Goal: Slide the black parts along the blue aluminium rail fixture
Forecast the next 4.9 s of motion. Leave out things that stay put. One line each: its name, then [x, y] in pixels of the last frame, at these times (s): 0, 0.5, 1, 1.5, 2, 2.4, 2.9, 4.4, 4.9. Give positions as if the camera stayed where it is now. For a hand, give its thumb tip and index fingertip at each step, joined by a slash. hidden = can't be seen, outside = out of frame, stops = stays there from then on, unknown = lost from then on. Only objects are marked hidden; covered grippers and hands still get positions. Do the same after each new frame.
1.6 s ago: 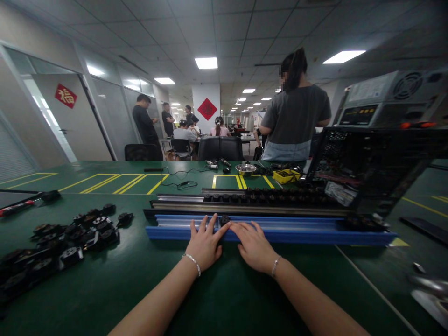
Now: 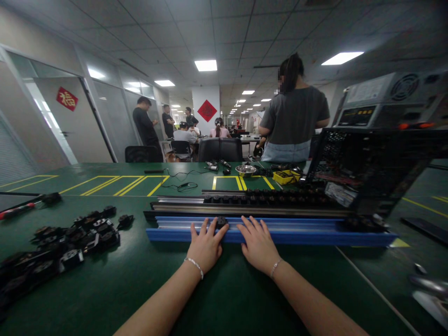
small black plastic part: [221, 222] [218, 222] [215, 222] [212, 222] [207, 222] [205, 221] [200, 222] [189, 221] [188, 221]
left hand: [219, 244]/[228, 225] [217, 243]/[224, 225] [215, 242]/[222, 224] [215, 241]/[220, 223] [211, 240]/[214, 222] [209, 239]/[213, 222] [208, 239]/[208, 221] [201, 231]/[197, 220] [201, 231]/[196, 220]

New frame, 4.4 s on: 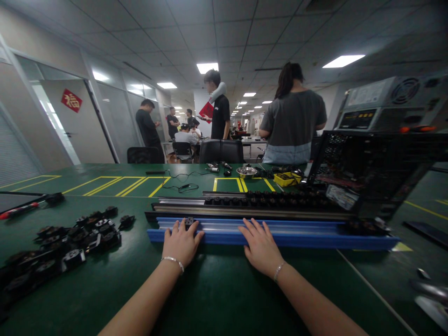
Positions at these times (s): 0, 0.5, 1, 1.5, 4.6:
small black plastic part: [190, 222] [189, 222] [188, 222] [186, 222] [172, 222]
left hand: [202, 232]/[197, 221] [201, 232]/[197, 221] [200, 233]/[196, 221] [198, 232]/[194, 222] [183, 228]/[178, 221]

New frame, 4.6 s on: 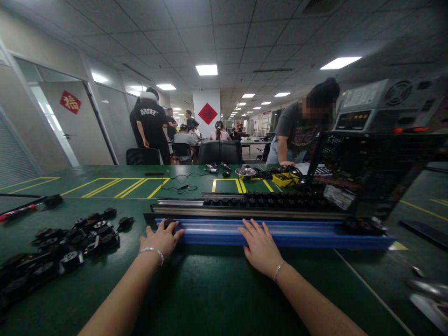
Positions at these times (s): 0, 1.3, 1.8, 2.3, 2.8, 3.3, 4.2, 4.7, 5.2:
small black plastic part: [170, 223] hidden hidden hidden [157, 224] [156, 223] [152, 223] [147, 224] hidden

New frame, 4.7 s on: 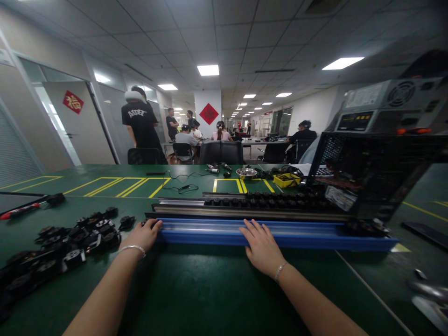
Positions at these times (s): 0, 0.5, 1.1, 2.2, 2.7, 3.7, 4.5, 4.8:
small black plastic part: [346, 230] [346, 230] [346, 230] [344, 228] [341, 227] [339, 228] stops

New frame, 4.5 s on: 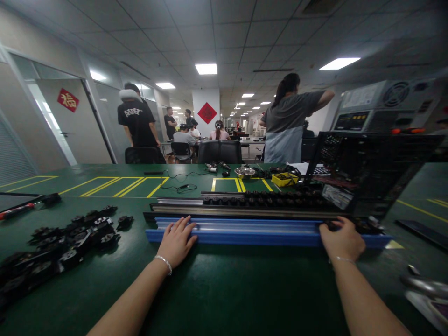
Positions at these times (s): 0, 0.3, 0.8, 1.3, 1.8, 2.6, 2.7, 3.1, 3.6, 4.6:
small black plastic part: [334, 226] [333, 226] [329, 226] [324, 225] [316, 225] [307, 224] [306, 224] stops
right hand: [326, 224]/[336, 218] [325, 223]/[337, 218] [320, 223]/[331, 218] [315, 223]/[325, 218] [307, 223]/[317, 215] [298, 223]/[309, 213] [298, 223]/[308, 212] [297, 223]/[306, 213] [297, 224]/[304, 215] [295, 225]/[303, 224]

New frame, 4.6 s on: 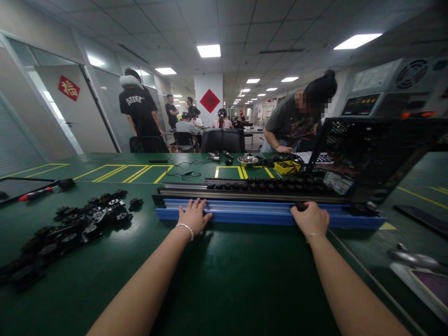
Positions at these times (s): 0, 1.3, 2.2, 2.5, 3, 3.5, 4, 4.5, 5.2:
small black plastic part: [301, 206] [292, 207] [284, 207] [282, 207] [280, 207] [278, 207] [273, 207] [271, 207] [264, 206]
right hand: [294, 207]/[302, 206] [285, 207]/[293, 211] [278, 206]/[285, 211] [277, 206]/[284, 210] [275, 206]/[282, 210] [275, 207]/[281, 210] [271, 207]/[275, 211] [270, 208]/[274, 209] [266, 210]/[268, 209]

